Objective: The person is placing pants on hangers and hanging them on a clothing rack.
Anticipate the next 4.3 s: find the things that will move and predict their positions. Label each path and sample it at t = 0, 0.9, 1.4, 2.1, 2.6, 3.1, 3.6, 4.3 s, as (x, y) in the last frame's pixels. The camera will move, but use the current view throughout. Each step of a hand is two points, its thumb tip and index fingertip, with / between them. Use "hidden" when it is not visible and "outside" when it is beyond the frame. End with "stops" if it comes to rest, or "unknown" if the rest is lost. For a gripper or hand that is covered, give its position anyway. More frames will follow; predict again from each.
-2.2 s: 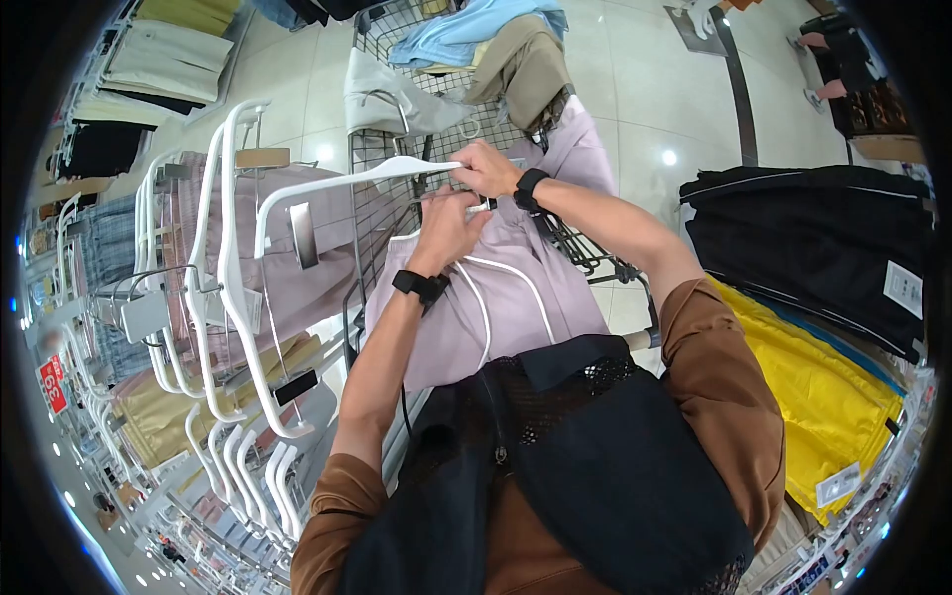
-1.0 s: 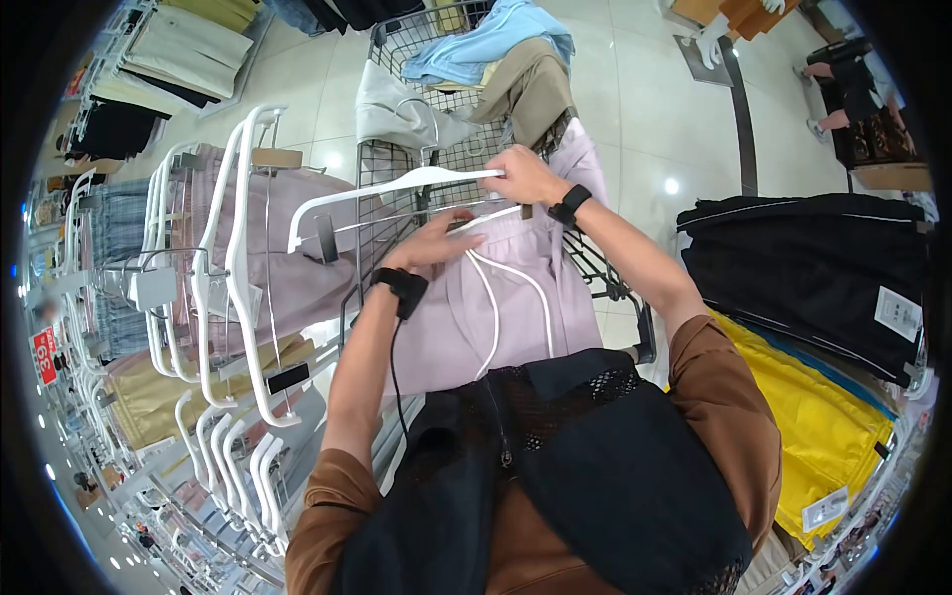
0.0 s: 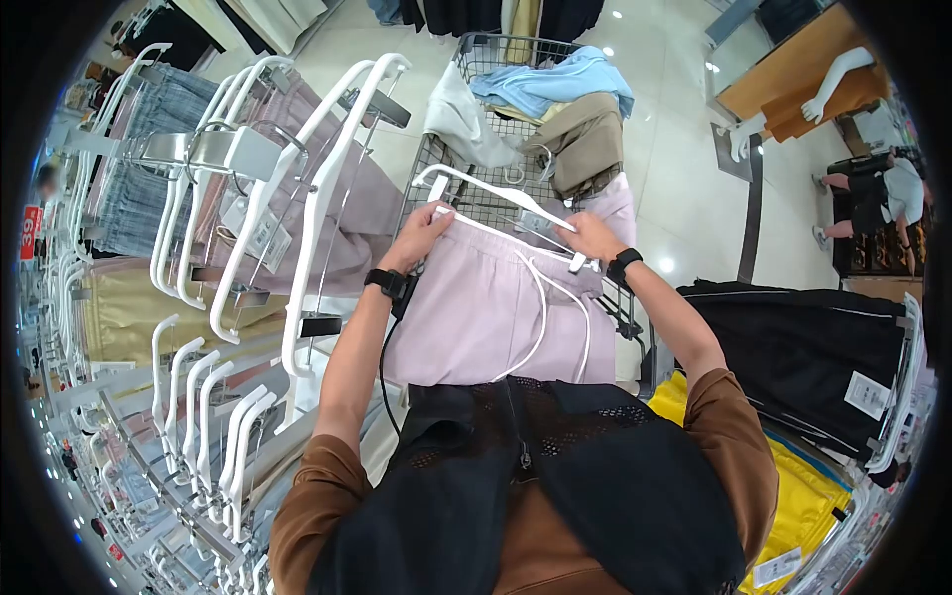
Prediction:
lilac pants with white drawstring: (498, 312) (502, 309) (493, 311) (494, 312) (493, 322) (492, 332) (489, 336) (484, 341)
white clip hanger: (513, 196) (521, 195) (509, 211) (513, 194) (491, 201) (451, 200) (447, 191) (443, 197)
left hand: (453, 214)/(457, 218) (450, 211)/(453, 209) (440, 214)/(442, 213) (429, 205)/(425, 219) (448, 214)/(434, 222) (457, 244)/(437, 236) (441, 236)/(418, 244) (439, 218)/(407, 238)
right hand: (555, 229)/(570, 237) (560, 209)/(575, 229) (547, 220)/(564, 238) (561, 210)/(586, 239) (496, 182)/(504, 189) (428, 160)/(438, 199) (443, 154)/(451, 193) (443, 166)/(445, 203)

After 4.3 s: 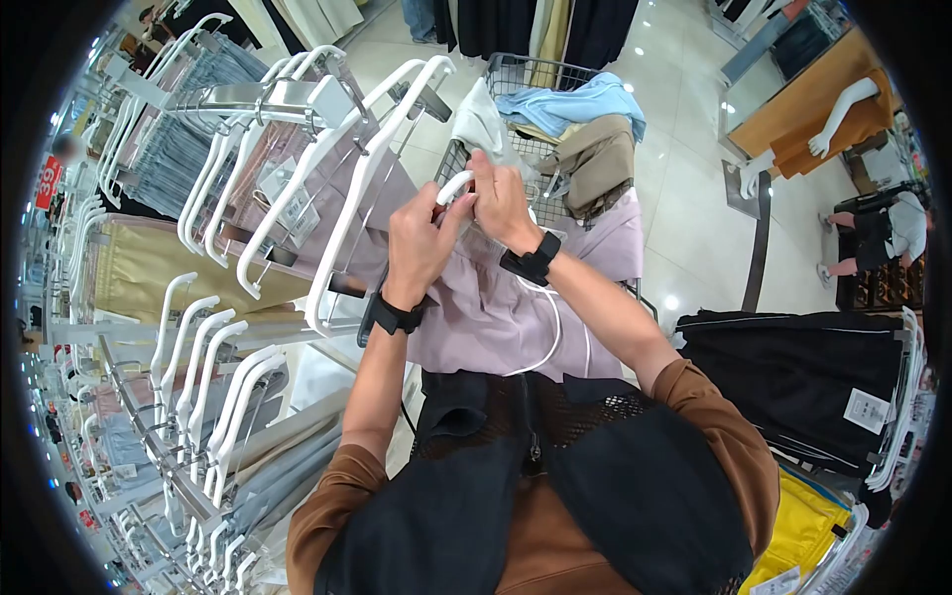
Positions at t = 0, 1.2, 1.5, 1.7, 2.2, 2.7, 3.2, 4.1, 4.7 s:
lilac pants with white drawstring: (498, 317) (457, 371) (364, 436) (350, 467) (309, 474) (306, 483) (387, 462) (344, 445) (309, 323)
white clip hanger: (473, 181) (401, 336) (337, 429) (302, 440) (282, 443) (349, 490) (418, 468) (311, 441) (254, 332)
left hand: (469, 197)/(437, 213) (362, 446)/(329, 413) (312, 559)/(288, 523) (279, 571)/(266, 544) (270, 568)/(245, 544) (271, 545)/(254, 498) (346, 414)/(347, 385) unknown
right hand: (477, 153)/(472, 191) (482, 265)/(496, 248) (377, 305)/(388, 287) (329, 343)/(345, 345) (308, 356)/(318, 361) (404, 480)/(409, 472) (435, 536)/(453, 534) (306, 458)/(310, 455) (248, 357)/(252, 353)

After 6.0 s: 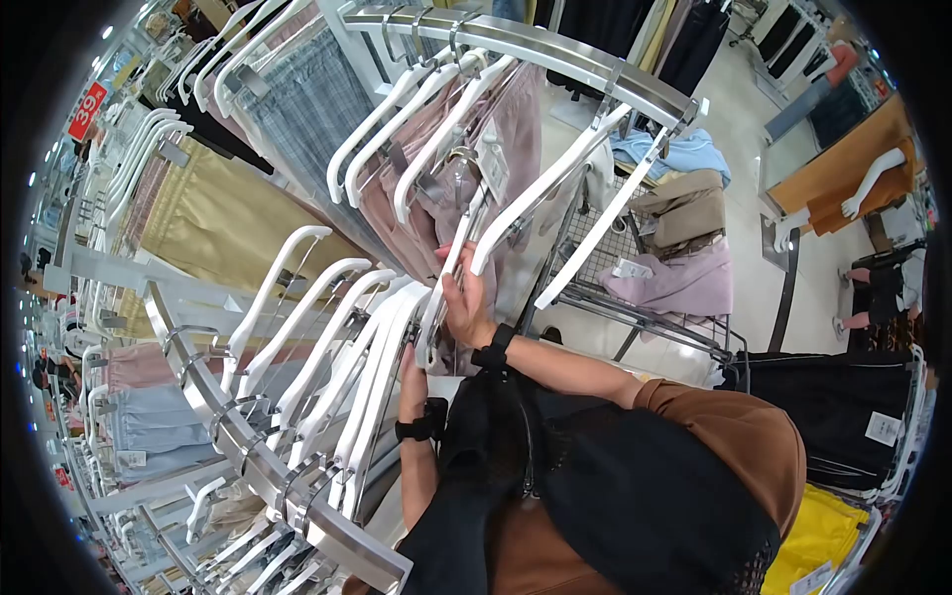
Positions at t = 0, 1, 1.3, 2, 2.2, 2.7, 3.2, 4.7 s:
lilac pants with white drawstring: (454, 245) (476, 257) (488, 271) (502, 260) (507, 261) (520, 174) (516, 159) (498, 213)
white clip hanger: (458, 245) (485, 185) (508, 199) (540, 183) (536, 169) (504, 161) (503, 119) (485, 102)
left hand: (416, 344)/(421, 328) (427, 281)/(434, 265) (463, 222)/(469, 218) (483, 193)/(494, 182) (504, 209)/(524, 187) (491, 263)/(499, 266) (478, 239)/(488, 245) (506, 299)/(488, 286)
right hand: (443, 281)/(442, 255) (473, 195)/(489, 187) (486, 220)/(503, 204) (542, 209)/(530, 198) (532, 204)/(526, 196) (503, 228)/(495, 211) (521, 214)/(536, 167) (702, 277)/(708, 276)

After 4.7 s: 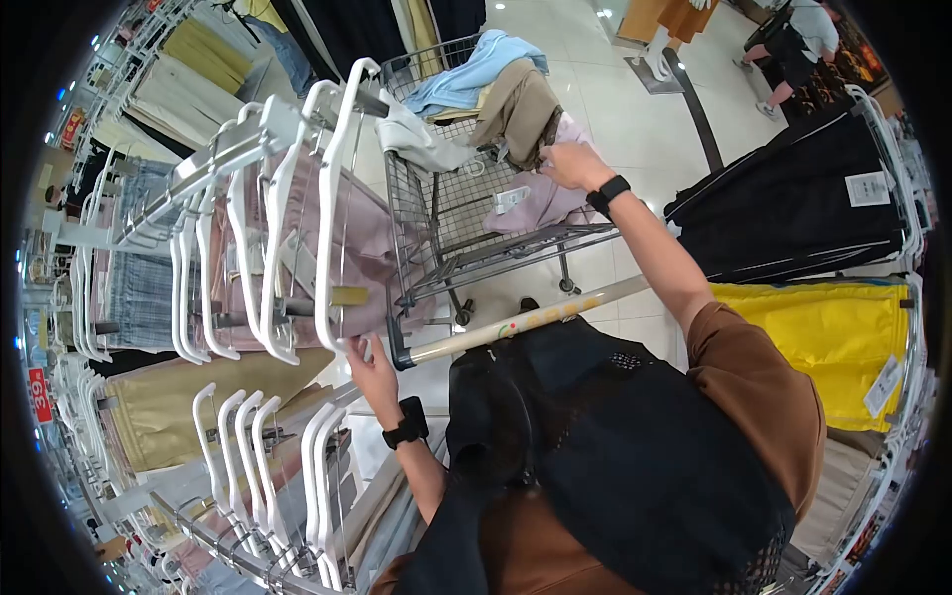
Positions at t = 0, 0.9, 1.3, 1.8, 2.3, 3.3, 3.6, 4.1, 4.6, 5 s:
lilac pants with lilac drawstring: (543, 193) (598, 158) (711, 207) (689, 240) (589, 371) (669, 453) (713, 439) (684, 457) (606, 539) (577, 489)
left hand: (365, 333)/(351, 330) (531, 215)/(502, 190) (594, 191)/(598, 181) (683, 258)/(704, 242) (559, 423)/(565, 405) (526, 514)/(535, 498) (613, 500)/(616, 481) (597, 537)/(601, 544) (629, 582)/(632, 590) (533, 545)/(506, 559)
right hand: (541, 176)/(551, 168) (596, 103)/(606, 117) (794, 194)/(786, 207) (664, 197)/(649, 159) (570, 306)/(560, 291) (748, 460)/(768, 433) (788, 420)/(820, 402) (765, 359)/(786, 339) (640, 508)/(604, 499) (683, 387)/(705, 359)

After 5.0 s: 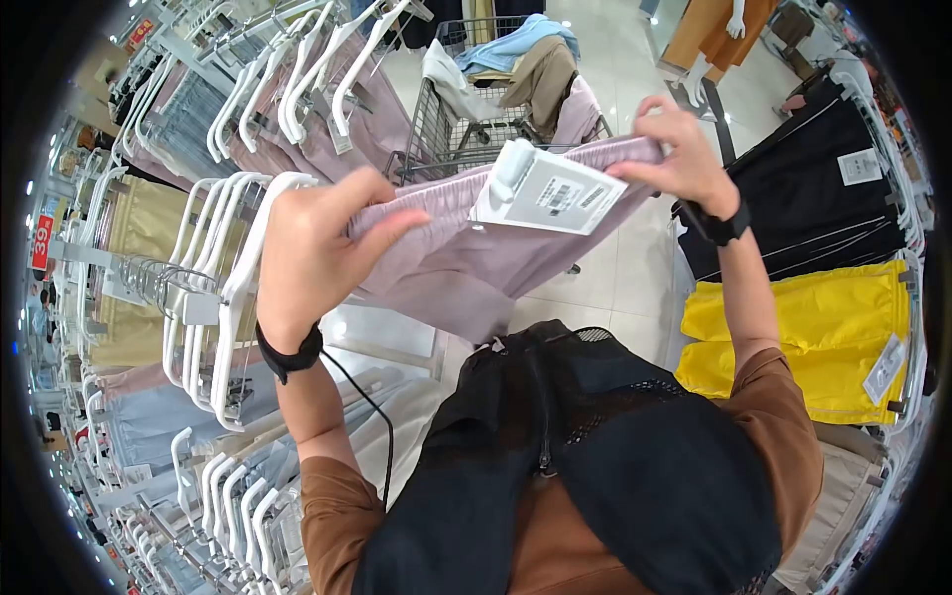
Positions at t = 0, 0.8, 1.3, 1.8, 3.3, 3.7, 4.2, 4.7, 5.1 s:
lilac pants with lilac drawstring: (491, 238) (537, 180) (505, 168) (581, 108) (525, 167) stops
white clip hanger: (315, 67) (315, 67) (315, 67) (315, 67) (315, 67) (331, 66) (335, 68) (339, 7) outside
left hand: (414, 211)/(379, 209) (419, 193)/(400, 188) (611, 124)/(592, 107) (524, 143)/(501, 98) (360, 147)/(354, 149) (314, 128)/(309, 124) (351, 130)/(349, 126) (426, 155)/(418, 150) (434, 124)/(425, 122)
right hand: (617, 174)/(634, 145) (629, 117)/(651, 101) (541, 245)/(563, 97) (639, 38)/(615, 32) (512, 0)/outside outside (375, 12)/(370, 10) outside outside

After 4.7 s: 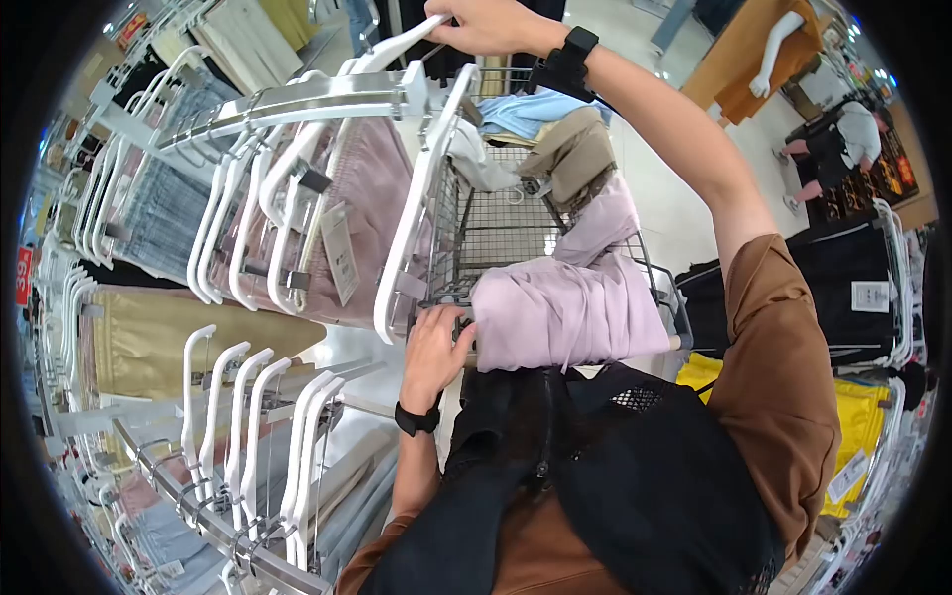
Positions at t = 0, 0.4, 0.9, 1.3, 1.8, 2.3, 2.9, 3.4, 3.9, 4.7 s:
lilac pants with lilac drawstring: (565, 315) (565, 315) (570, 315) (574, 302) (598, 276) (606, 309) (605, 317) (601, 313) (583, 336) (592, 318)
white clip hanger: (350, 77) (526, 29) (573, 144) (536, 176) (557, 173) (564, 193) (555, 203) (539, 200) (539, 203) (534, 215)
left hand: (472, 326)/(459, 311) (483, 289)/(467, 273) (524, 271)/(507, 267) (510, 263)/(497, 255) (544, 255)/(532, 244) (568, 312)/(567, 299) (566, 322)/(569, 311) (551, 287)/(549, 273) (582, 302)/(559, 301) (577, 291)/(567, 277)
right hand: (438, 32)/(450, 26) (584, 50)/(591, 53) (602, 171)/(614, 193) (575, 191)/(580, 223) (586, 193)/(581, 225) (597, 204)/(589, 234) (593, 212)/(585, 240) (585, 207)/(588, 234) (587, 202)/(594, 238) (583, 208)/(590, 232)

